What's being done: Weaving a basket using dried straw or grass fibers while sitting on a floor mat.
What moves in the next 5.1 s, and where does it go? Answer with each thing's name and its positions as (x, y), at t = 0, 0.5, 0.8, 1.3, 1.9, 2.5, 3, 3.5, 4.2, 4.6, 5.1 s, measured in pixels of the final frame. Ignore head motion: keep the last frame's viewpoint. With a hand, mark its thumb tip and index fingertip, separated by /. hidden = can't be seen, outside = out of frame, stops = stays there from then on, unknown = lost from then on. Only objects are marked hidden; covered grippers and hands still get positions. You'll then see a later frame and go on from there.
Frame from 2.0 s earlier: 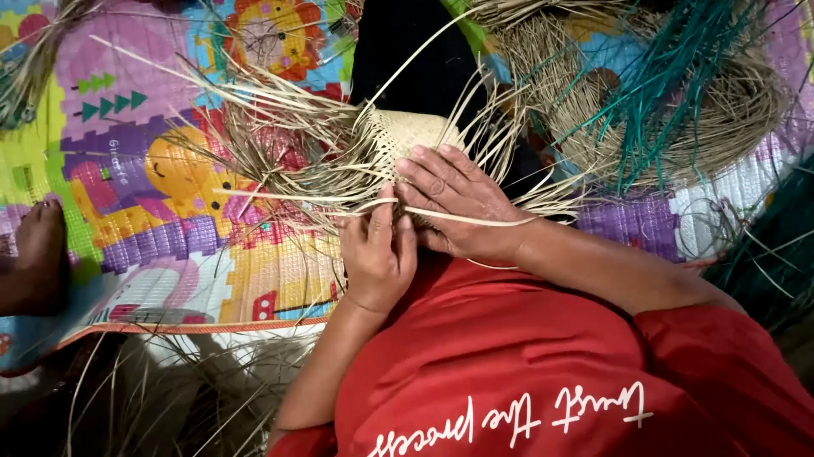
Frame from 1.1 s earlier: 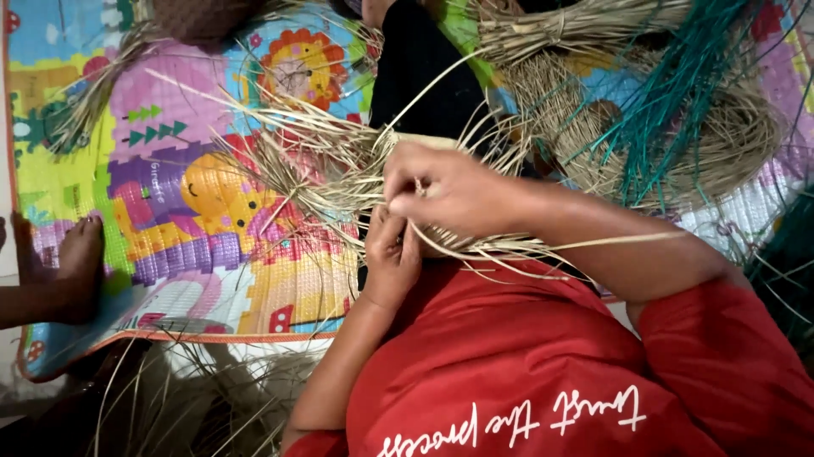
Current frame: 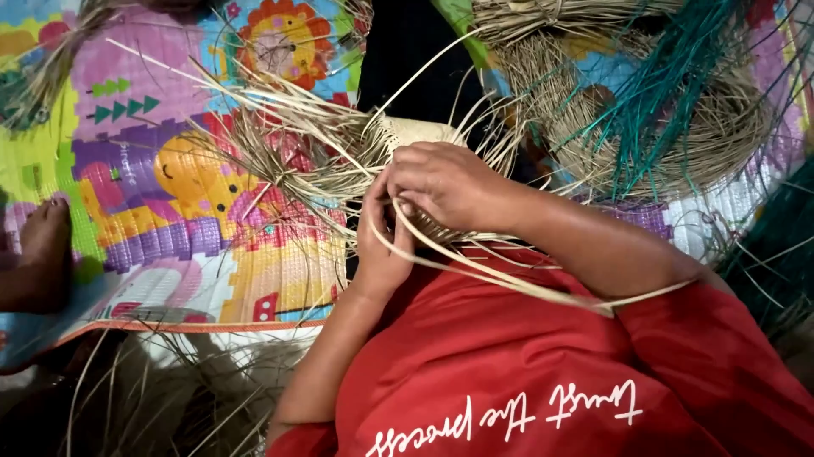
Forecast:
left hand: (407, 206)/(389, 166) (399, 206)/(387, 199) (399, 203)/(403, 199) (406, 204)/(406, 196) (408, 206)/(408, 198) (407, 207)/(407, 198) (396, 193)/(397, 197) (407, 194)/(401, 195) (398, 202)/(395, 209) (330, 262)/(329, 267) (192, 357)/(187, 359)
right hand: (400, 198)/(406, 194) (404, 187)/(404, 197) (419, 192)/(410, 199) (424, 186)/(403, 186) (415, 199)/(416, 190) (415, 207)/(425, 199) (472, 137)/(484, 139) (594, 76)/(605, 86) (417, 231)/(407, 164) (416, 233)/(406, 169) (416, 226)/(405, 168)

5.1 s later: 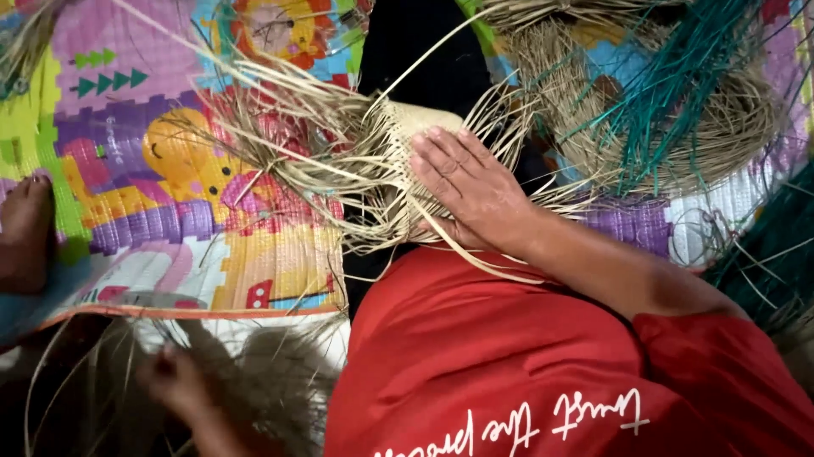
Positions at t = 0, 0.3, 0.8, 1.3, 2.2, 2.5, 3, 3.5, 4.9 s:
left hand: (174, 345)/(170, 348) (405, 231)/(376, 208) (412, 196)/(403, 189) (413, 198)/(413, 199) (415, 195)/(405, 184) (420, 192)/(410, 186) (413, 190)/(408, 187) (420, 195)/(423, 193) (408, 185)/(405, 188)
right hand: (420, 220)/(413, 158) (412, 229)/(408, 160) (421, 227)/(412, 159) (422, 194)/(418, 178) (420, 191)/(411, 192) (408, 181)/(407, 184) (424, 181)/(414, 185) (431, 194)/(422, 196) (541, 114)/(547, 115)

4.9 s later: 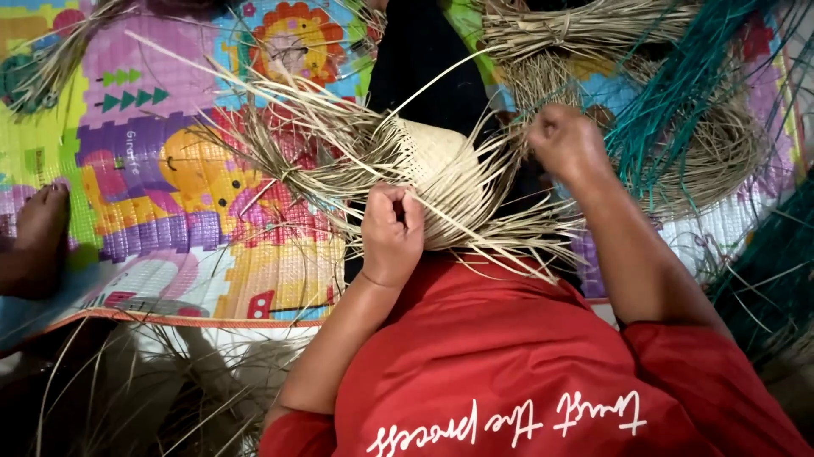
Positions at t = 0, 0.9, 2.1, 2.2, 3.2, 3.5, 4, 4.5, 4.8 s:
left hand: (410, 192)/(406, 195) (403, 231)/(401, 229) (425, 220)/(415, 210) (424, 219)/(411, 207) (434, 222)/(424, 206) (423, 208)/(418, 204) (423, 202)/(418, 199) (416, 200)/(413, 196) (417, 198)/(412, 197)
right hand: (534, 130)/(541, 131) (423, 242)/(417, 189) (426, 253)/(428, 186) (428, 252)/(428, 185) (428, 251)/(431, 187) (433, 243)/(429, 186) (435, 171)/(438, 168) (423, 198)/(418, 197) (411, 188)/(416, 194)

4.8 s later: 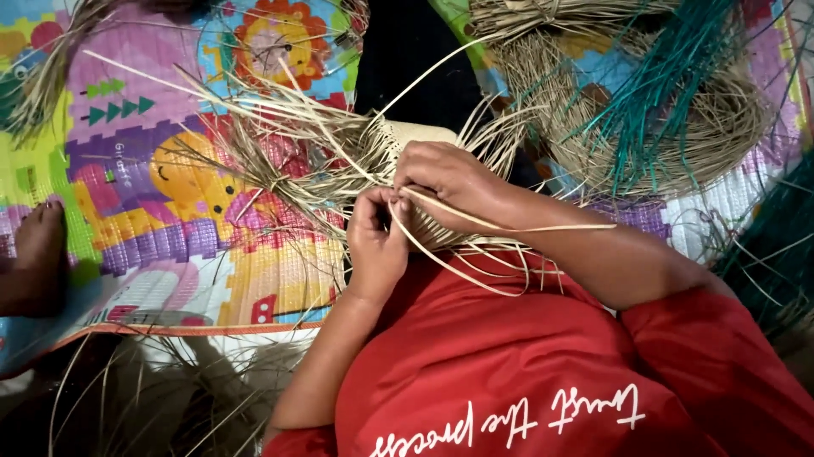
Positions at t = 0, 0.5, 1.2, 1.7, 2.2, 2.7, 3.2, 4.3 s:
left hand: (405, 199)/(400, 199) (394, 198)/(400, 199) (410, 204)/(405, 202) (399, 204)/(400, 203) (397, 197)/(391, 198) (397, 205)/(392, 205) (392, 223)/(390, 213) (397, 223)/(396, 229)
right hand: (397, 191)/(402, 197) (411, 191)/(408, 197) (417, 194)/(406, 198) (420, 185)/(433, 179) (569, 95)/(570, 105) (526, 134)/(520, 135) (412, 199)/(416, 190) (412, 212)/(415, 202)

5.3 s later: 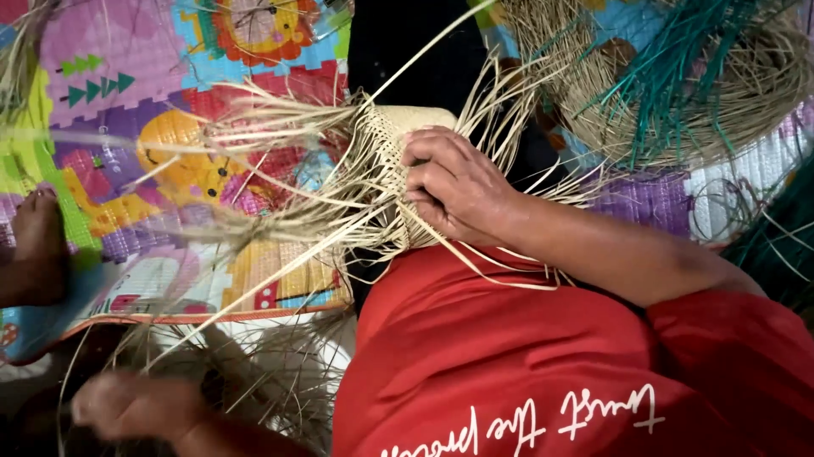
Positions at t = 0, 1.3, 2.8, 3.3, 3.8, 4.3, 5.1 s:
left hand: (107, 378)/(130, 378) (403, 206)/(397, 206) (407, 211)/(395, 212) (394, 211)/(400, 216) (401, 213)/(400, 210) (410, 210)/(396, 206) (402, 203)/(395, 204)
right hand: (414, 194)/(417, 190) (414, 199)/(414, 186) (410, 199)/(408, 186) (426, 205)/(430, 190) (428, 188)/(436, 181) (430, 169)/(420, 171) (391, 200)/(399, 192)

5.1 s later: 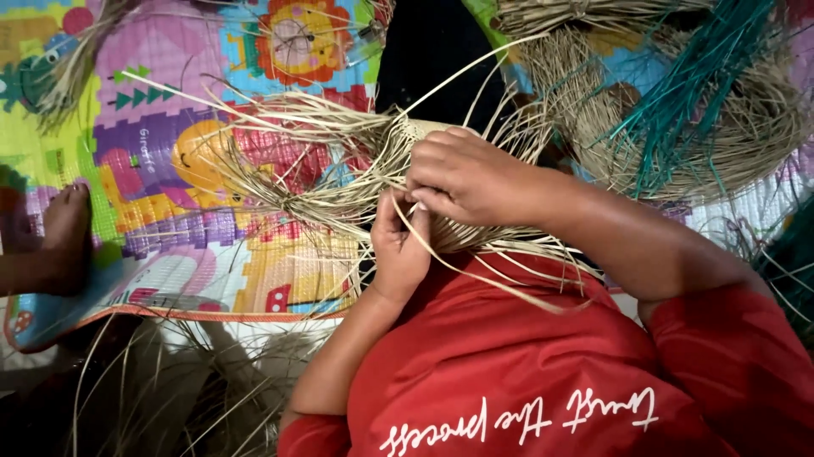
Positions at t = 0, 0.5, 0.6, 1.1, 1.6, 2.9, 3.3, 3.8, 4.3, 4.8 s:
left hand: (424, 202)/(417, 202) (420, 196)/(417, 196) (421, 197)/(418, 194) (414, 190)/(413, 192) (419, 192)/(412, 189) (419, 185)/(412, 187) (402, 187)/(393, 184) (402, 178)/(398, 178) (393, 221)/(390, 217) unknown
right hand: (416, 196)/(423, 190) (407, 181)/(416, 182) (413, 179)/(422, 181) (421, 182)/(425, 187) (418, 186)/(419, 186) (618, 70)/(620, 86) (684, 111)/(682, 107) (426, 171)/(414, 133) (420, 169)/(413, 126) (432, 170)/(418, 125)

